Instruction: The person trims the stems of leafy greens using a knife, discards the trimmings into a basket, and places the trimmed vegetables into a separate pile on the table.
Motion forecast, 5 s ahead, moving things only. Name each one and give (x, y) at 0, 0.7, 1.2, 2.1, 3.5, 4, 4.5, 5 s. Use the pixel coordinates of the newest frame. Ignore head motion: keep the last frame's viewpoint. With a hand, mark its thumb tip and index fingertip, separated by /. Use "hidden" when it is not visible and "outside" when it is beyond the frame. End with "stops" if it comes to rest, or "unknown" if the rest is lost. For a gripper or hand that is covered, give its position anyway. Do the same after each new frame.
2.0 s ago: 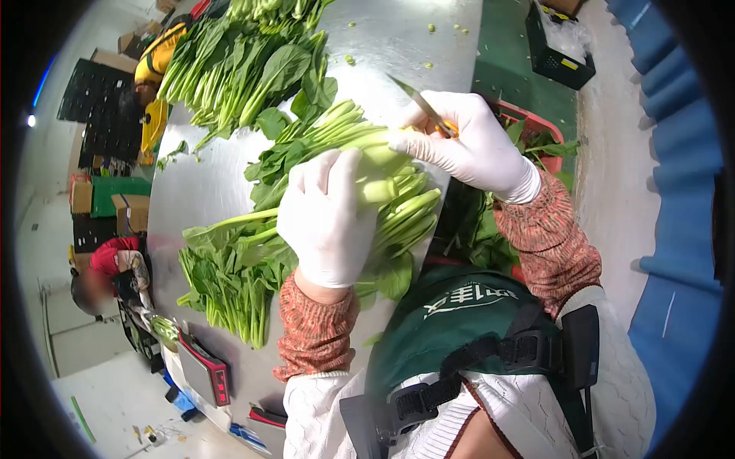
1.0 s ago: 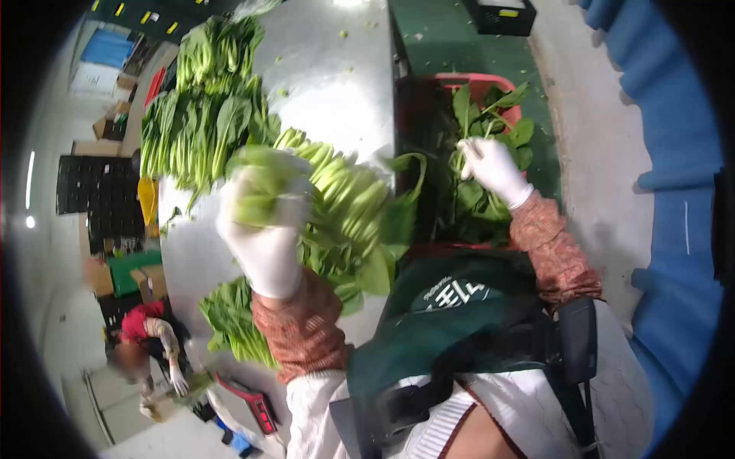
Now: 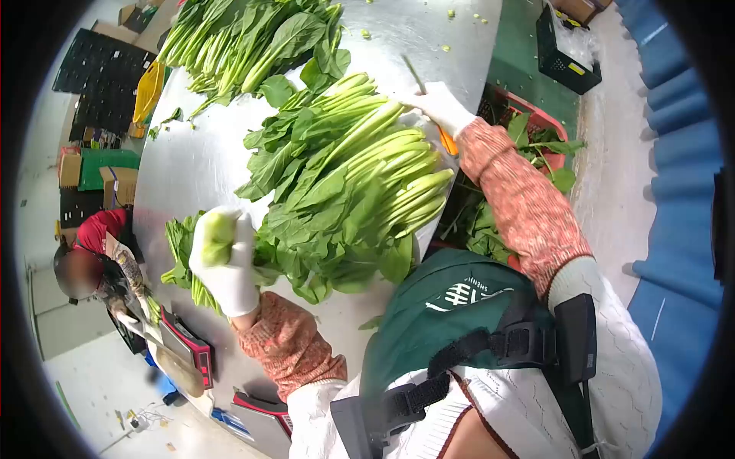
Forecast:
orange-handled knife: (430, 106) (531, 142) (615, 177) (542, 179) (511, 153) (462, 162) (472, 173) (505, 175)
bunch of leafy greens: (230, 243) (484, 155) (569, 199) (215, 261) (169, 242) (182, 238) stops
bunch of leafy greens: hidden hidden hidden hidden hidden hidden (427, 194) (486, 219)
left hand: (240, 217)/(233, 213) (503, 155)/(512, 124) (582, 191)/(577, 155) (178, 307)/(178, 291) (172, 267)/(187, 265) (188, 251)/(196, 247) (429, 205)/(420, 171) (511, 221)/(493, 188)
right hand: (398, 97)/(402, 104) (534, 148)/(531, 112) (604, 174)/(585, 155) (546, 180)/(548, 183) (503, 161)/(510, 157) (447, 173)/(445, 161) (450, 188)/(445, 172) (511, 180)/(510, 164)

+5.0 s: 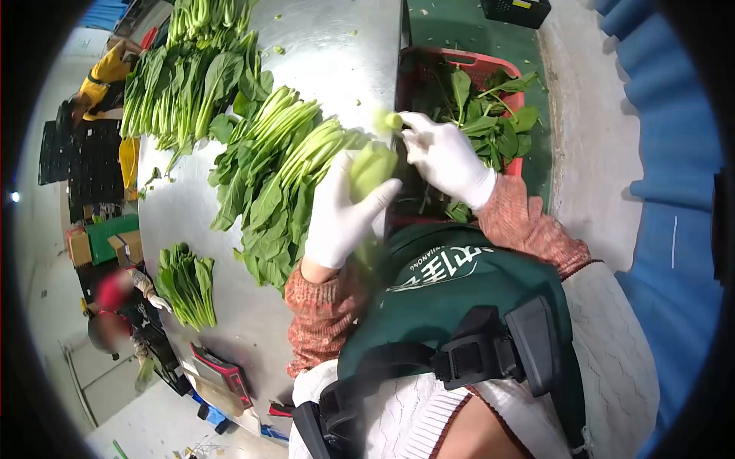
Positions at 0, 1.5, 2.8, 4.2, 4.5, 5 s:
orange-handled knife: (408, 135) (411, 131) (368, 172) (540, 106) (422, 118) (380, 156)
bunch of leafy greens: (370, 189) (218, 224) (327, 238) (365, 166) (404, 175) (285, 249)
left hand: (396, 182)/(372, 156) (232, 209)/(213, 200) (337, 236)/(317, 204) (375, 108)/(372, 98) (375, 133)/(380, 108) (208, 279)/(200, 252)
right hand: (415, 138)/(410, 122) (388, 139)/(389, 131) (346, 215)/(336, 196) (508, 108)/(474, 116) (399, 139)/(396, 131) (372, 161)/(372, 156)

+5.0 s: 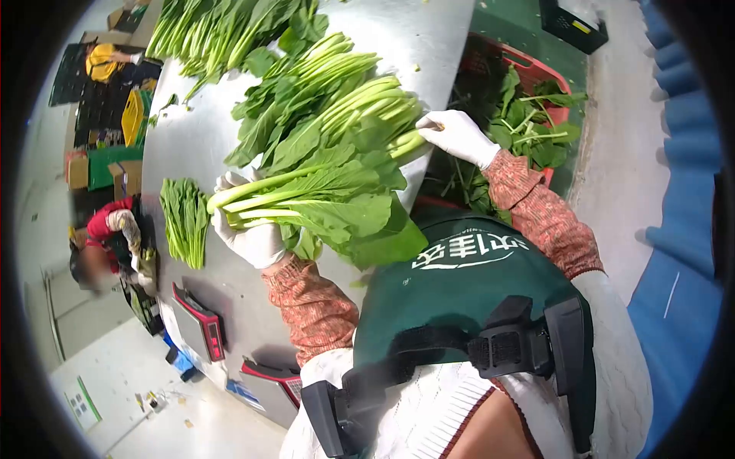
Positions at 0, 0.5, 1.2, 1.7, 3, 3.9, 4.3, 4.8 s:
orange-handled knife: (434, 126) (419, 98) (435, 127) (473, 142) (403, 67) (502, 94) (547, 105) (534, 92)
bunch of leafy greens: (316, 197) (308, 196) (310, 191) (341, 172) (267, 232) (425, 97) (468, 111) (318, 172)
left hand: (217, 216)/(215, 183) (220, 212)/(222, 191) (238, 182)/(248, 167) (255, 172)/(269, 158) (219, 209)/(221, 195) (440, 102)/(445, 60) (478, 110)/(478, 83) (293, 153)/(284, 133)
right hand: (425, 129)/(425, 124) (404, 111)/(402, 107) (403, 137)/(400, 151) (462, 103)/(444, 121) (375, 78)/(375, 69) (500, 91)/(488, 63) (529, 98)/(513, 89) (518, 92)/(521, 87)

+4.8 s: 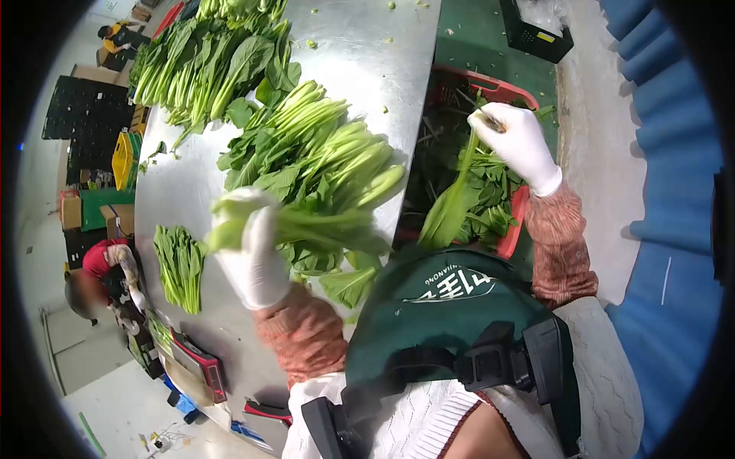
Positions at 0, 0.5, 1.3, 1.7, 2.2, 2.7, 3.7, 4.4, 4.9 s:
orange-handled knife: (490, 122) (360, 125) (473, 122) (494, 168) (531, 159) (570, 148) (375, 151) (433, 116) (460, 154)
bunch of leafy greens: (293, 227) (219, 276) (388, 167) (484, 172) (519, 200) (473, 164) (255, 292) (292, 231) (417, 198)
left hand: (270, 213)/(261, 195) (210, 260)/(199, 252) (406, 176)/(406, 133) (477, 176)/(473, 149) (493, 171)/(486, 155) (480, 150)/(471, 131) (224, 273)/(211, 258) (315, 212)/(291, 192) (401, 199)/(402, 168)
right hand: (475, 125)/(478, 119) (345, 134)/(351, 128) (429, 129)/(430, 141) (504, 165)/(501, 136) (504, 168)/(503, 141) (541, 159)/(536, 168) (375, 154)/(368, 136) (408, 130)/(404, 127) (441, 177)/(427, 162)

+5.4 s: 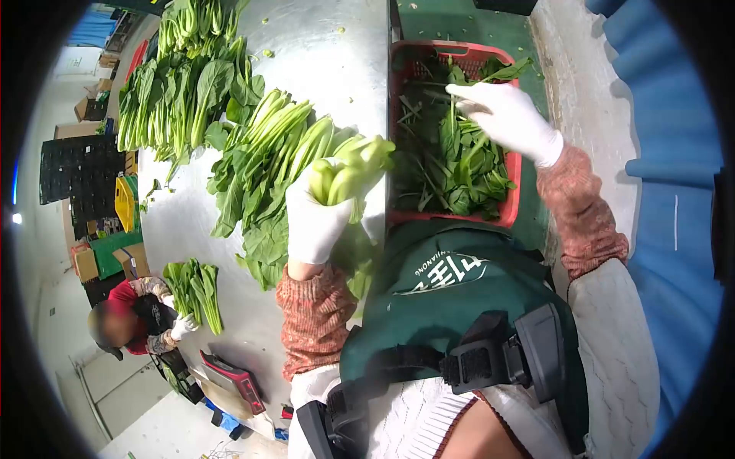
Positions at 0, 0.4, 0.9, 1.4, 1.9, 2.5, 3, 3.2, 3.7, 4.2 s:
orange-handled knife: (462, 101) (419, 126) (403, 128) (335, 132) (380, 153) (370, 138) (321, 117) (317, 130) (383, 146) (495, 92)
bunch of leafy greens: (350, 184) (362, 190) (350, 211) (263, 243) (213, 297) (207, 295) stops
bunch of leafy greens: hidden hidden hidden hidden hidden hidden (299, 157) (288, 174) (342, 189) (408, 175)
left hand: (360, 189)/(349, 166) (378, 188)/(361, 157) (346, 213)/(345, 162) (215, 239)/(212, 228) (218, 339)/(220, 328) (241, 282)/(238, 278) (306, 217)/(297, 207) (301, 196)/(271, 178) (355, 184)/(340, 159) (412, 165)/(410, 123)
right hand: (459, 108)/(444, 95) (421, 132)/(405, 110) (373, 168)/(359, 154) (310, 153)/(298, 140) (354, 129)/(348, 129) (366, 149)/(380, 159) (318, 138)/(312, 125) (306, 160)/(300, 147) (389, 143)/(359, 116) (459, 99)/(433, 80)

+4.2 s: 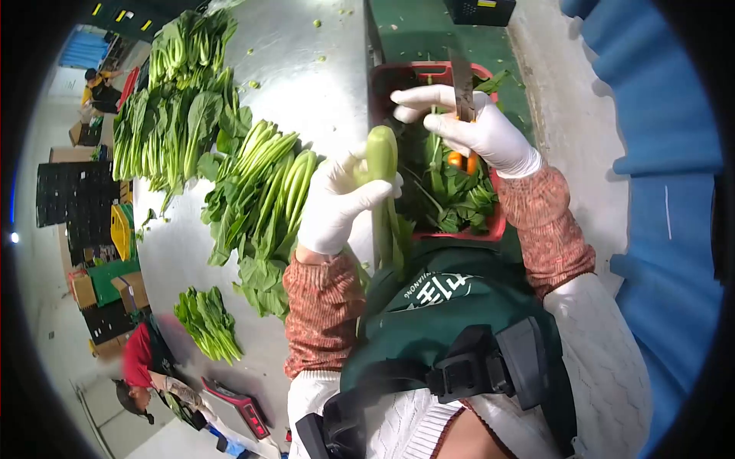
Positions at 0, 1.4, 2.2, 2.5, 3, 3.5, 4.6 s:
orange-handled knife: (464, 112) (297, 146) (301, 201) (332, 188) (392, 160) (435, 130) hidden
bunch of leafy greens: (385, 201) (230, 311) (234, 282) (249, 260) (287, 229) (274, 191) (278, 220)
left hand: (388, 191)/(385, 150) (214, 287)/(216, 287) (260, 248)/(232, 228) (276, 242)/(253, 205) (342, 210)/(328, 179) (152, 225)/(158, 188) (220, 203)/(234, 176)
right hand: (429, 124)/(404, 107) (288, 164)/(295, 151) (312, 196)/(272, 176) (344, 177)/(303, 146) (401, 161)/(373, 124) (427, 136)/(420, 126) (479, 44)/(450, 30)

